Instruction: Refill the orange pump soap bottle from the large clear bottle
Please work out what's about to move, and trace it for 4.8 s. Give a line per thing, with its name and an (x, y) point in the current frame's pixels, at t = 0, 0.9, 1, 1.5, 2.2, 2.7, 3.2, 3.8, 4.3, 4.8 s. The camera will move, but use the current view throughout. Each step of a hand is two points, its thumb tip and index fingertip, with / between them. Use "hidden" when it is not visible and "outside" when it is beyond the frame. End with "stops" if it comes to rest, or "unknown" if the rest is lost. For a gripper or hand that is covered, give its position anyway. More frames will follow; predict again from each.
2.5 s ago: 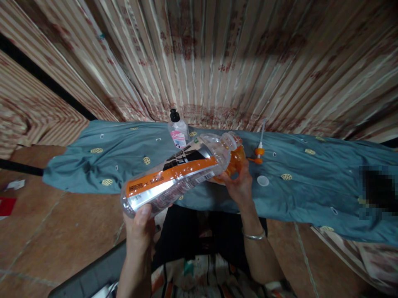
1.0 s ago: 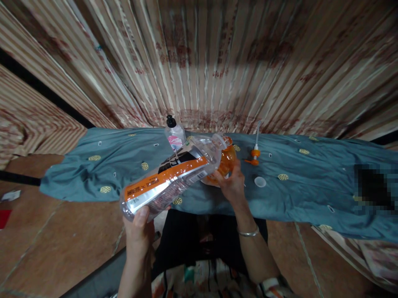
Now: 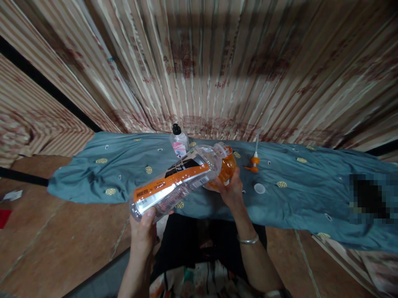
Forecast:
left hand: (154, 203)/(154, 187) (155, 204)/(149, 189) (155, 204)/(146, 189) (157, 207)/(153, 191) (168, 214)/(157, 192) (171, 212)/(159, 195) (172, 213)/(161, 196) (172, 213)/(158, 194) stops

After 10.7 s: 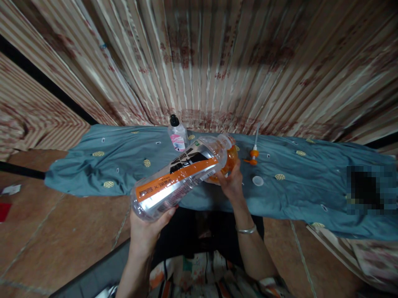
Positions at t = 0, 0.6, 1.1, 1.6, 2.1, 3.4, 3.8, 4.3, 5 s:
left hand: (176, 205)/(160, 188) (176, 205)/(159, 187) (175, 205)/(156, 186) (175, 205)/(159, 188) (175, 204)/(158, 187) (175, 205)/(151, 187) (175, 205)/(153, 186) (175, 205)/(153, 191) (176, 205)/(153, 189)

